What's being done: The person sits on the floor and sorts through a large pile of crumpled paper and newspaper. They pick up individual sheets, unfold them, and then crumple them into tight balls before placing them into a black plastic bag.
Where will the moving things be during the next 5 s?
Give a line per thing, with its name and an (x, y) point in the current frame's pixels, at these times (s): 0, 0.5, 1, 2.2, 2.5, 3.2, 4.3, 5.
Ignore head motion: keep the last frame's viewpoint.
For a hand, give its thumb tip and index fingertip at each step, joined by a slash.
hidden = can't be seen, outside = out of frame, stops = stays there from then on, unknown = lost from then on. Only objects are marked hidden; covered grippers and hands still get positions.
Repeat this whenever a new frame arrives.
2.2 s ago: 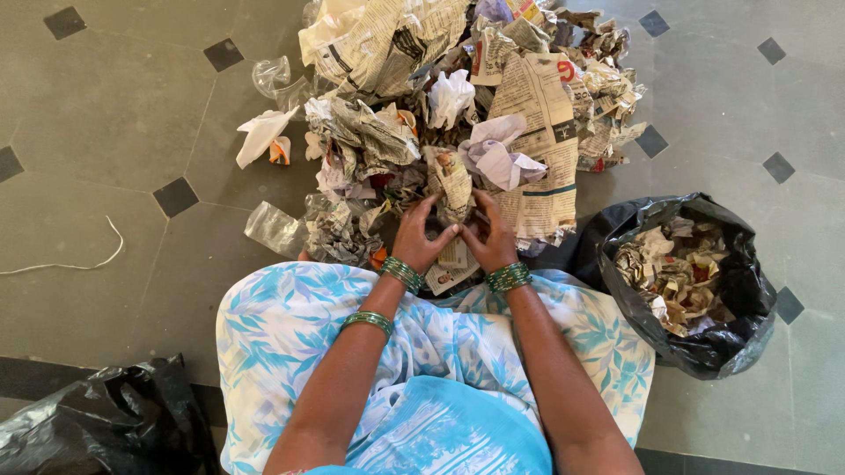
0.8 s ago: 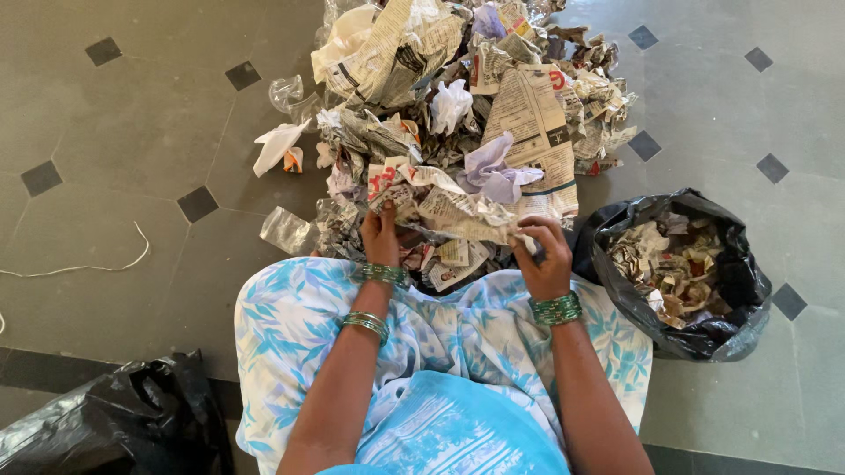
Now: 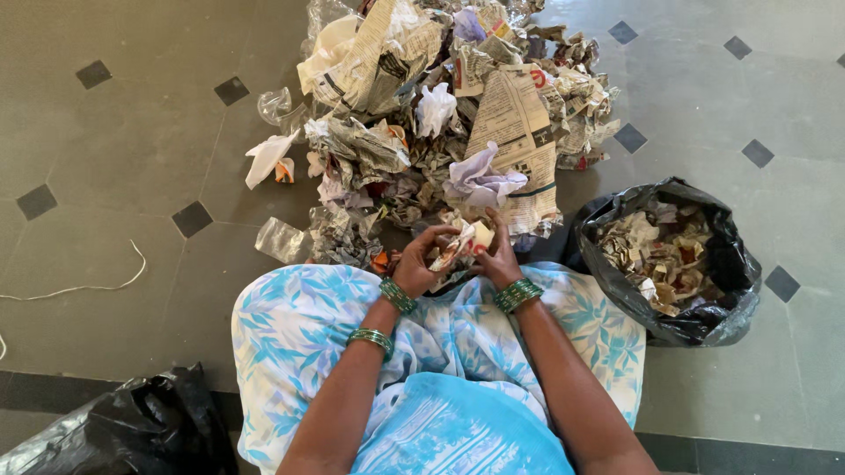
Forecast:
newspaper piece with red lettering: (461, 241) (447, 248) (466, 243) (455, 240) (452, 241) (468, 241) (469, 234) (475, 178)
left hand: (455, 262)/(455, 234) (423, 241)/(432, 231) (449, 251)/(425, 205) (393, 217)/(386, 213) (392, 213)/(381, 208) (390, 213)/(393, 217) (369, 210)/(369, 196) (417, 224)/(385, 205)
right hand: (470, 247)/(489, 208) (471, 248)/(478, 218) (488, 236)/(508, 213) (505, 228)/(523, 209) (497, 228)/(500, 223) (558, 213)/(552, 214) (567, 212)/(567, 214) (521, 219)/(533, 209)

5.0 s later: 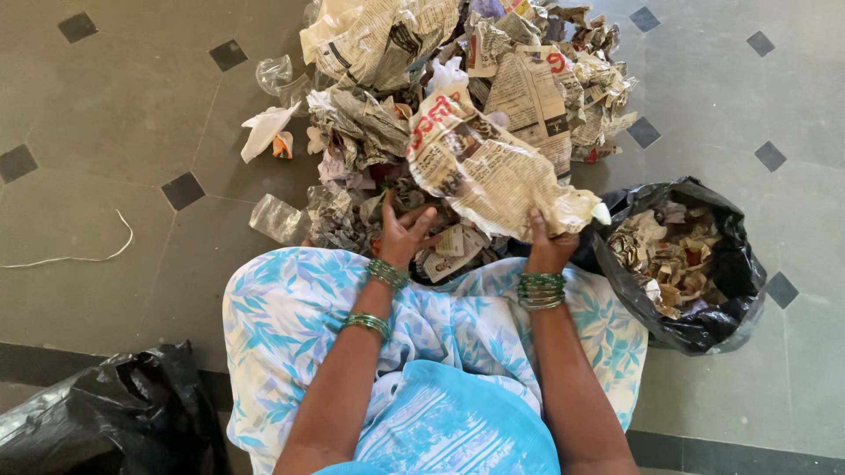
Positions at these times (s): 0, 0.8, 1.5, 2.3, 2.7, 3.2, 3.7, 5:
newspaper piece with red lettering: (488, 169) (449, 183) (455, 203) (459, 245) (440, 232) (461, 241) (459, 242) (437, 246)
left hand: (428, 213)/(393, 191) (399, 207)/(403, 198) (414, 213)/(424, 215) (461, 251)/(459, 227) (431, 220)/(433, 210) (459, 237)/(464, 220) (463, 240)/(473, 229) (408, 221)/(442, 215)
right hand: (533, 214)/(546, 205) (502, 226)/(512, 215) (482, 231)/(505, 191) (443, 253)/(463, 225) (424, 275)/(438, 228) (465, 244)/(470, 224) (462, 243)/(459, 237) (429, 259)/(435, 237)

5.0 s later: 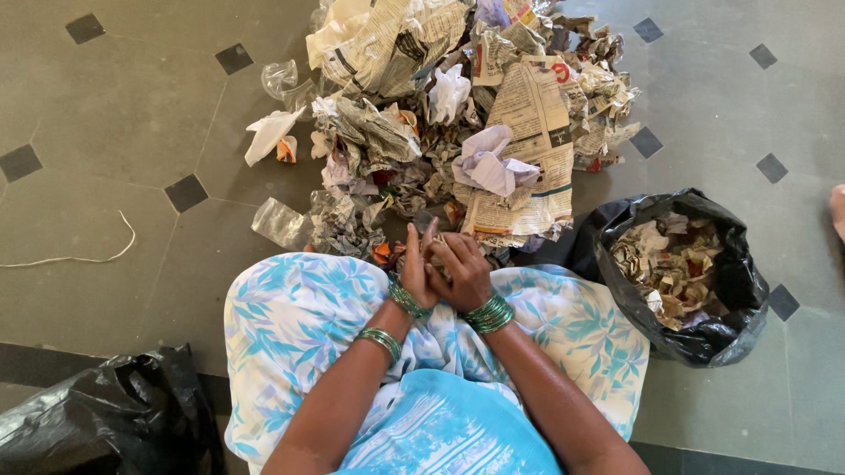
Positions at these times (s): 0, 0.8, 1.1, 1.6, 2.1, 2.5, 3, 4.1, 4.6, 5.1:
newspaper piece with red lettering: (437, 251) hidden hidden hidden hidden hidden (623, 273) (621, 255) (633, 252) hidden
left hand: (408, 225)/(443, 219) (447, 245)/(470, 241) (452, 247)/(470, 243) (478, 231)/(503, 228) (568, 240)/(614, 254) (632, 280)/(634, 248) (605, 296)/(611, 233) (595, 292)/(599, 222) (566, 263)/(561, 210) (491, 236)/(480, 191)
right hand: (429, 263)/(436, 241) (461, 254)/(462, 249) (470, 259)/(471, 254) (487, 273)/(489, 250) (583, 271)/(594, 272) (753, 248)/(734, 280) (610, 279)/(609, 250) (603, 281)/(614, 241) (628, 248)/(645, 217) (521, 200)/(509, 152)

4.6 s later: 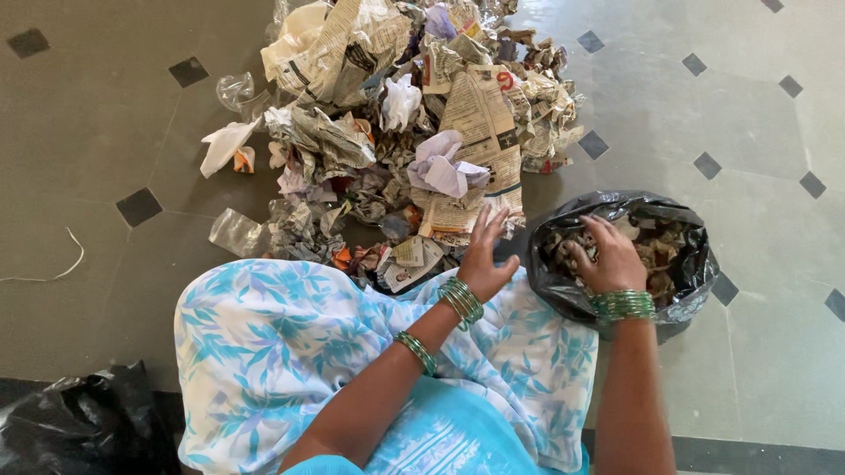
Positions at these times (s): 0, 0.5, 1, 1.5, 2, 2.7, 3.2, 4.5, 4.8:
pale lavender lined paper sheet: (444, 165) (440, 168) (444, 191) (413, 236) (426, 225) (413, 213) (439, 212) (426, 228) (432, 229)
left hand: (514, 261)/(507, 210) (445, 238)/(433, 195) (409, 240)/(392, 203) (409, 231)/(408, 223) (402, 226)/(401, 215) (385, 213)/(380, 213) (412, 236)/(400, 213) (385, 214)/(386, 224) (385, 215)/(379, 211)
right hand: (571, 244)/(585, 215) (472, 202)/(457, 157) (464, 220)/(466, 207) (435, 251)/(431, 240) (476, 226)/(469, 226) (441, 261)/(445, 210) (457, 228)/(459, 218) (478, 210)/(485, 200) (479, 213)/(486, 226)

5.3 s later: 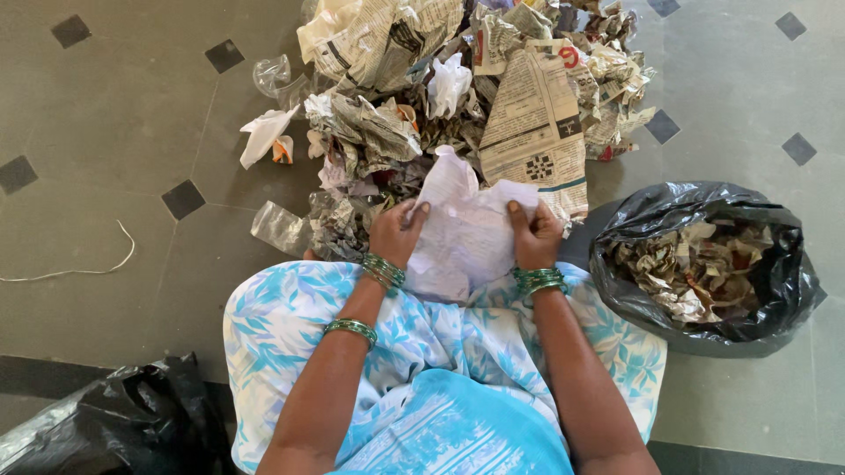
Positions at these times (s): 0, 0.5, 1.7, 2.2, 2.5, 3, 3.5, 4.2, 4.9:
pale lavender lined paper sheet: (465, 230) (464, 216) (442, 196) (439, 197) (442, 202) (465, 206) (467, 214) (452, 240) (462, 222)
left hand: (429, 208)/(420, 207) (409, 194)/(401, 219) (384, 187)/(388, 182) (382, 186)/(381, 176) (387, 187)/(381, 170) (409, 202)/(407, 170) (441, 216)/(419, 178) (439, 228)/(445, 210) (453, 230)/(449, 203)
right hand: (516, 203)/(519, 216) (533, 202)/(522, 199) (495, 212)/(486, 200) (461, 248)/(470, 220) (464, 241)/(468, 218) (480, 225)/(484, 214) (482, 220)/(480, 219) (451, 243)/(481, 190) (468, 226)/(482, 221)

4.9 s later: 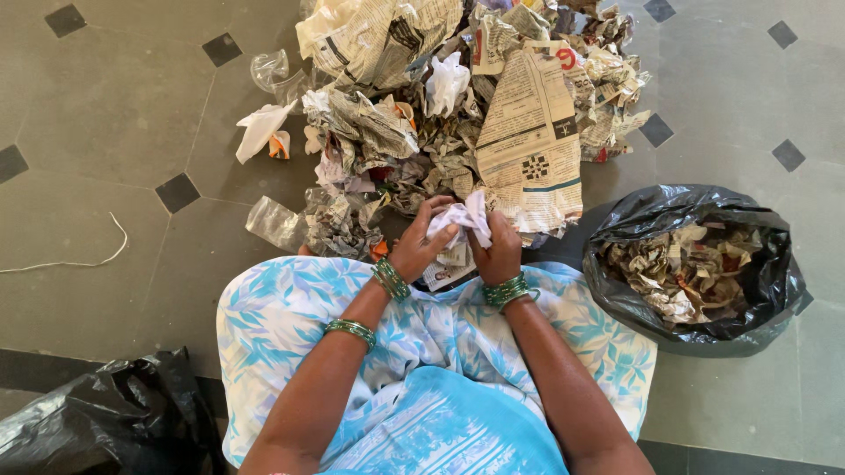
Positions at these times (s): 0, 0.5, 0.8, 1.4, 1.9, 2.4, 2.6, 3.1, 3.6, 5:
pale lavender lined paper sheet: (462, 222) (458, 238) (444, 239) (440, 237) hidden hidden hidden hidden (428, 225) (497, 232)
left hand: (453, 229)/(449, 202) (441, 217)/(468, 210) (442, 222)/(465, 222) (445, 231)/(456, 226) (422, 211)/(452, 205) (442, 218)/(483, 229) (443, 216)/(481, 223) (441, 222)/(456, 224) (410, 202)/(427, 210) (455, 218)/(485, 231)
right hand: (469, 226)/(482, 221) (452, 245)/(467, 237) (439, 250)/(449, 239) (430, 247)/(422, 224) (419, 255)/(415, 222) (453, 221)/(460, 232) (460, 225)/(462, 236) (444, 235)/(441, 210) (422, 253)/(414, 224) (481, 219)/(487, 213)

